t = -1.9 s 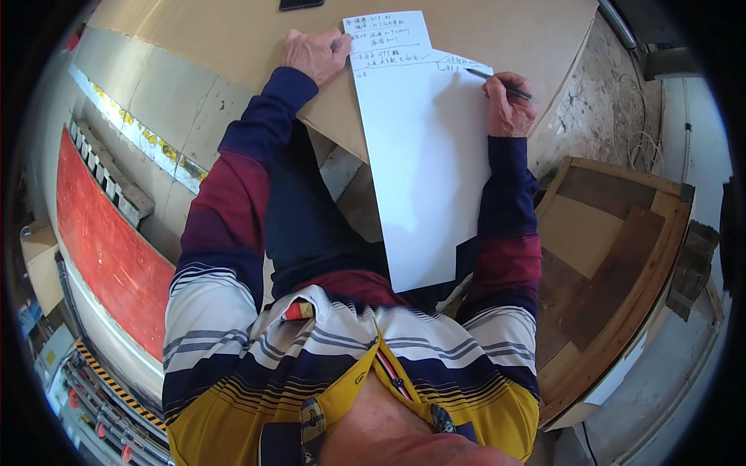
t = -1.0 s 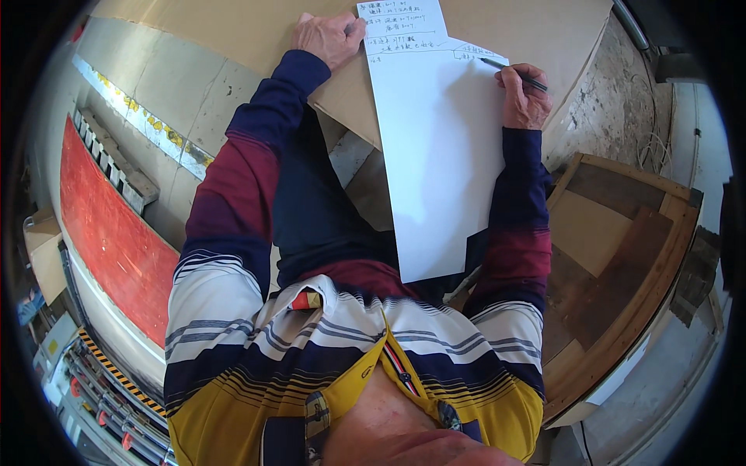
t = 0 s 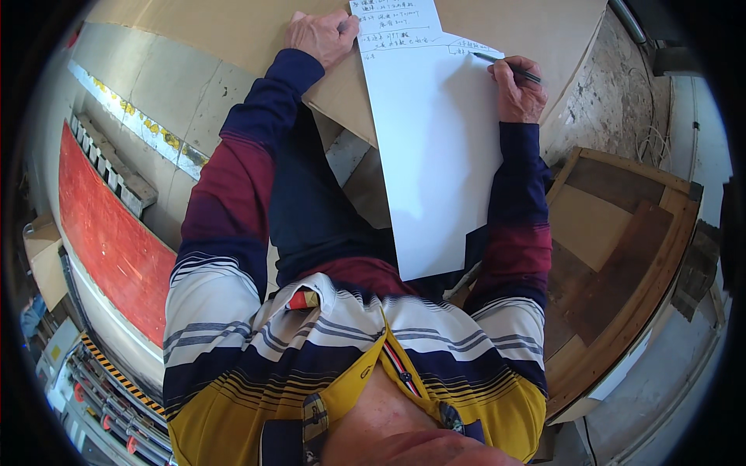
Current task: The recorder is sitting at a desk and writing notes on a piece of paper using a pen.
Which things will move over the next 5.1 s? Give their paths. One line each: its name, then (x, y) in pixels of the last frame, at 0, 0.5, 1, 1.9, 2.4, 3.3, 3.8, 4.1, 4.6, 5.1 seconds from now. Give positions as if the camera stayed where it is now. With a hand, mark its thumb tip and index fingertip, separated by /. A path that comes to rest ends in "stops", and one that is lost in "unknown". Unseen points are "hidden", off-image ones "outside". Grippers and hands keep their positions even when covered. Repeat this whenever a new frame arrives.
right hand: (499, 62)/(504, 59) (504, 62)/(507, 61) (501, 62)/(505, 59) (511, 62)/(514, 62) (500, 65)/(505, 62) (510, 63)/(512, 63) (513, 66)/(513, 64) (512, 63)/(508, 63) (517, 67)/(514, 70) (507, 66)/(506, 66)

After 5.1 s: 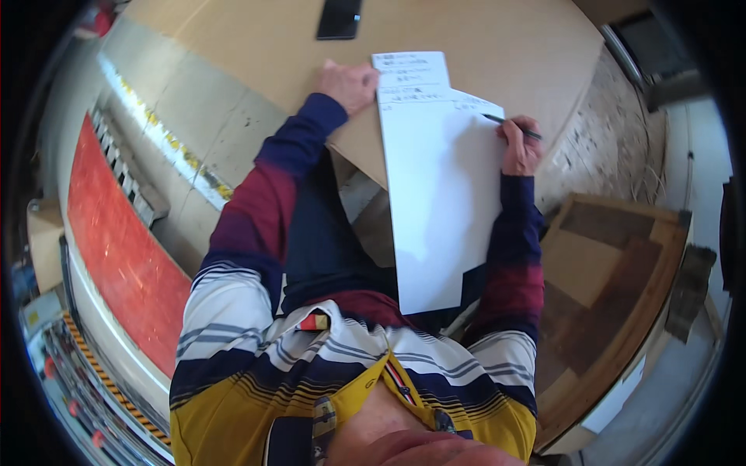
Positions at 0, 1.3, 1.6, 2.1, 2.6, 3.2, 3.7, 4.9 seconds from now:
right hand: (509, 122)/(508, 121) (512, 125)/(514, 123) (512, 125)/(514, 122) (513, 123)/(513, 121) (511, 124)/(512, 121) (518, 123)/(519, 122) (522, 122)/(525, 121) (511, 122)/(515, 122)

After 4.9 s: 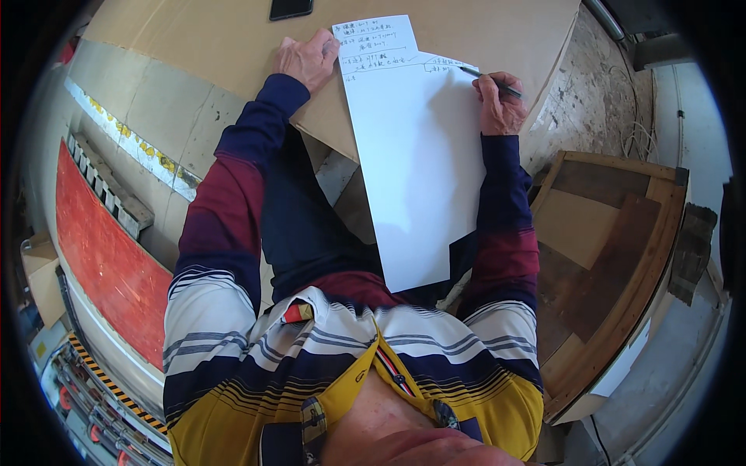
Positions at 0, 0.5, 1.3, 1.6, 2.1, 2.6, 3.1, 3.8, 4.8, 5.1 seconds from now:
black pen: (490, 80) (490, 82) (489, 81) (485, 80) (487, 80) (491, 82) (491, 82) (492, 83) (503, 80) (513, 105)
right hand: (483, 77)/(487, 76) (486, 78)/(492, 77) (482, 79)/(487, 77) (482, 79)/(489, 76) (488, 79)/(490, 73) (484, 77)/(487, 74) (487, 77)/(488, 75) (488, 76)/(489, 77) (498, 83)/(493, 80) (521, 95)/(516, 84)

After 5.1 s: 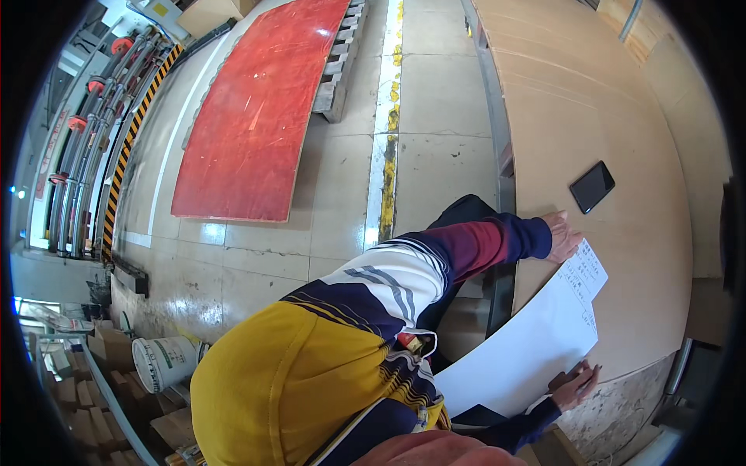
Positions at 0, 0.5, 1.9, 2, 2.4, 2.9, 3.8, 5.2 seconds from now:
black pen: (582, 375) (507, 434) (553, 430) (552, 433) (580, 363) (583, 345) (567, 340) (565, 284)
white cut paper sheet with handwritten notes: (534, 336) (537, 338) (587, 337) stops
left hand: (571, 250)/(569, 242) (569, 240)/(563, 232) (574, 242)/(566, 234) (575, 243)/(566, 235) (571, 277)/(560, 267) (559, 330)/(564, 325) (517, 356)/(513, 358) (546, 253)/(550, 242)
right hand: (592, 374)/(596, 367) (507, 422)/(517, 424) (564, 414)/(567, 418) (565, 420)/(569, 420) (586, 370)/(585, 356) (588, 349)/(586, 334) (554, 339)/(544, 335) (549, 441)/(551, 432)

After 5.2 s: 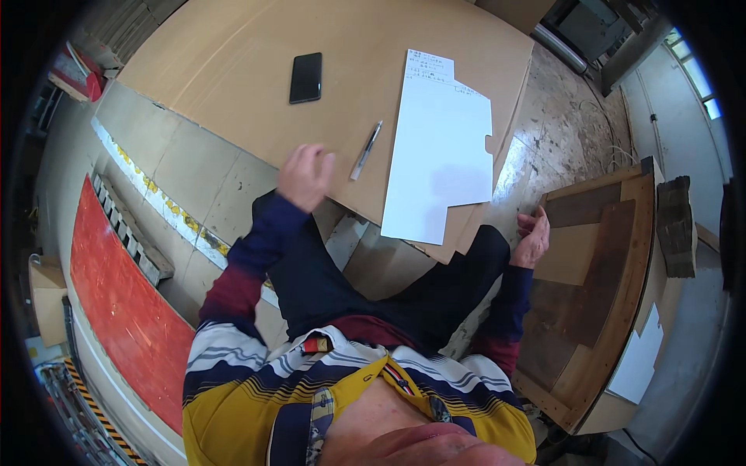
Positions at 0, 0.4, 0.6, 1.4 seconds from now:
left hand: (326, 159)/(319, 151) (272, 230)/(271, 215) (250, 275)/(255, 257) (301, 364)/(288, 356)
right hand: (541, 215)/(534, 208) (502, 241)/(517, 235) (505, 271)/(512, 265) (473, 339)/(476, 321)

